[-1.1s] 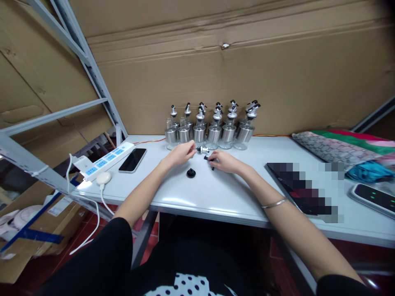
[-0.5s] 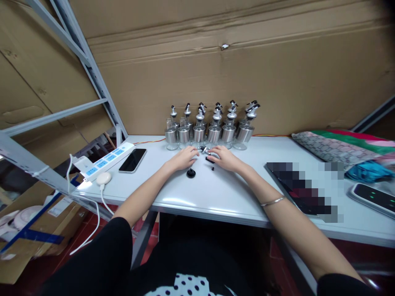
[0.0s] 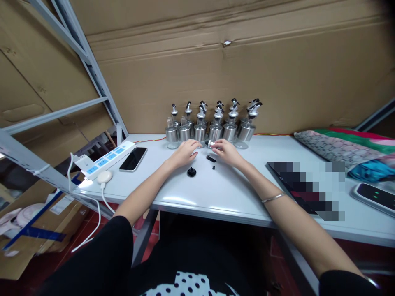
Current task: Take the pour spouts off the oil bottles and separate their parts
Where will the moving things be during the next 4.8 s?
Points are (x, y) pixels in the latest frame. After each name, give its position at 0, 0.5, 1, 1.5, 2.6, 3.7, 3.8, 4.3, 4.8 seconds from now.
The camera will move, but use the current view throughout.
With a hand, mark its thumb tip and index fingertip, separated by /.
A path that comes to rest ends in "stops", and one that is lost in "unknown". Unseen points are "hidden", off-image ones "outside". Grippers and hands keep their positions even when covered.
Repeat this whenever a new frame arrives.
silver pour spout body: (211, 145) (204, 149) (204, 150) (200, 150) stops
small black spout tip: hidden (209, 145) hidden hidden (214, 167) stops
left hand: (197, 154)/(202, 149) (205, 157)/(206, 148) (207, 158)/(203, 154) (204, 153)/(202, 149) stops
right hand: (213, 148)/(209, 150) (209, 148)/(205, 144) (209, 147)/(210, 152) (211, 143)/(217, 155) (217, 165)/(214, 168) (219, 159)/(209, 160) stops

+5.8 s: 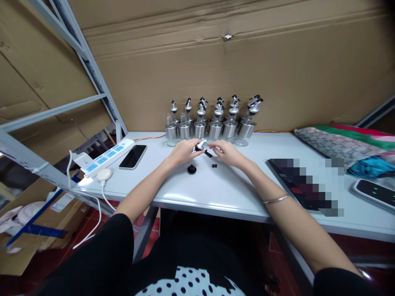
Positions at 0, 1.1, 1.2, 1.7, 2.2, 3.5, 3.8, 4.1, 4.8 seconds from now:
round black spout insert: (197, 148) (198, 148) (199, 148) (198, 148) (199, 148) (202, 146) (203, 147) (204, 146) (208, 146)
right hand: (213, 150)/(205, 147) (215, 153)/(205, 146) (215, 155)/(204, 147) (214, 155)/(204, 147) (209, 147)/(204, 144) (208, 148)/(208, 150) (208, 146)/(209, 150) (210, 147)/(210, 150) (213, 146)/(215, 148)

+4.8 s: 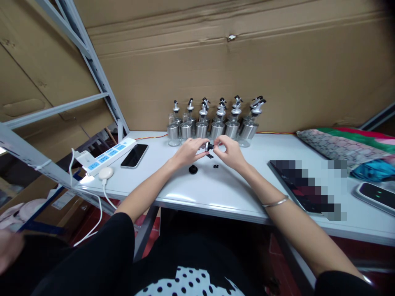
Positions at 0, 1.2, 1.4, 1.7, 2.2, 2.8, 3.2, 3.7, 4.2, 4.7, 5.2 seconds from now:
silver pour spout body: (206, 146) (207, 149) (207, 148) (203, 148) (203, 149) (201, 149) (198, 149) (195, 150) (197, 148) (202, 148) (201, 150)
round black spout insert: (210, 146) (210, 149) (210, 148) (206, 148) (207, 148) (206, 149) (203, 150) (198, 153) (201, 149) (205, 148) (204, 150)
left hand: (208, 153)/(209, 143) (212, 156)/(211, 145) (211, 155)/(211, 146) (210, 154)/(209, 145) (210, 155)/(211, 146) (208, 157)/(204, 148) (204, 157)/(201, 148) (199, 161)/(196, 151) (203, 157)/(197, 147) (207, 152)/(206, 148) (206, 155)/(204, 149)
right hand: (215, 146)/(216, 148) (210, 149)/(212, 148) (209, 148)/(211, 146) (207, 148)/(210, 146) (206, 151)/(211, 147) (205, 153)/(207, 149) (203, 154)/(208, 153) (200, 157)/(201, 161) (204, 153)/(202, 155) (207, 146)/(208, 146) (204, 153)/(210, 151)

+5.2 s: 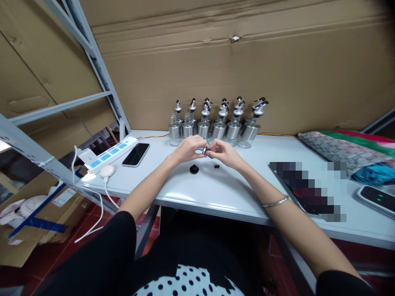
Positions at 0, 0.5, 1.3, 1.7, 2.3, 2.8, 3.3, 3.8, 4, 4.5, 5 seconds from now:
silver pour spout body: (202, 150) (201, 149) (199, 148) (199, 151) (187, 139) (192, 145) hidden hidden hidden (186, 149) (188, 151)
round black spout insert: (206, 150) (207, 151) (205, 152) (204, 152) (208, 147) (208, 148) (203, 168) (199, 171) stops
left hand: (207, 155)/(206, 150) (207, 157)/(205, 150) (205, 156)/(198, 150) (204, 150)/(198, 149) (196, 142)/(192, 138) (193, 144)/(194, 142) (197, 154)/(196, 148) (197, 156)/(196, 147) (194, 153)/(193, 144) (190, 143)/(190, 142) (188, 144)/(189, 139)
right hand: (205, 154)/(211, 151) (208, 155)/(213, 154) (206, 156)/(207, 157) (206, 154)/(205, 157) (211, 150)/(206, 148) (210, 150)/(206, 148) (209, 169)/(200, 167) (206, 171)/(198, 166) (205, 168)/(199, 167) (203, 168)/(199, 169) (206, 162)/(202, 164)

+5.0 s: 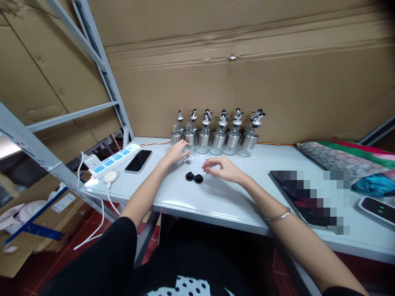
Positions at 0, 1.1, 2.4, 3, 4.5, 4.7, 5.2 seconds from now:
steel-sleeved glass oil bottle: (204, 140) (205, 137) (227, 146) (218, 153) (206, 140) stops
silver pour spout body: (206, 123) (206, 116) (226, 127) (217, 131) (204, 128) (203, 129) (200, 132)
black spout lever: (207, 116) (208, 109) (227, 118) (218, 122) (204, 124) (204, 126) (201, 128)
left hand: (190, 152)/(190, 147) (210, 117)/(208, 112) (247, 137)/(241, 135) (234, 147)/(231, 143) (208, 130)/(208, 127) (207, 131)/(207, 129) (205, 133)/(207, 124)
right hand: (206, 170)/(203, 171) (217, 150)/(212, 151) (215, 152)/(231, 135) (211, 162)/(212, 145) (223, 143)/(232, 127) (222, 144)/(230, 129) (221, 146)/(226, 132)

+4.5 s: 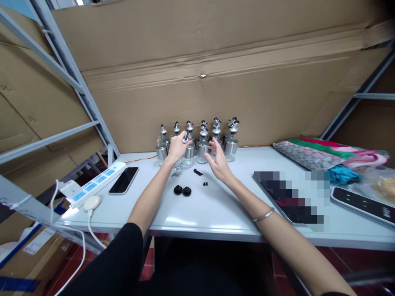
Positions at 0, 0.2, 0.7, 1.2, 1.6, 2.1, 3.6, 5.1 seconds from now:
silver pour spout body: (186, 140) (186, 141) (184, 144) (184, 135) (188, 170) (191, 174) (177, 161) (182, 165)
black spout lever: (186, 136) (187, 138) (184, 140) (185, 129) (189, 165) (194, 169) (201, 167) (196, 170)
left hand: (191, 141)/(191, 138) (190, 143)/(190, 140) (189, 145)/(189, 136) (191, 140)/(184, 134) (190, 173)/(190, 169) (193, 176)/(189, 177) (188, 163)/(180, 163) (191, 169)/(185, 168)
right hand: (205, 153)/(212, 137) (204, 154)/(210, 139) (203, 156)/(207, 142) (203, 157)/(200, 149) (192, 171)/(193, 159) (191, 174)/(193, 167) (205, 171)/(200, 171) (201, 176)/(195, 173)

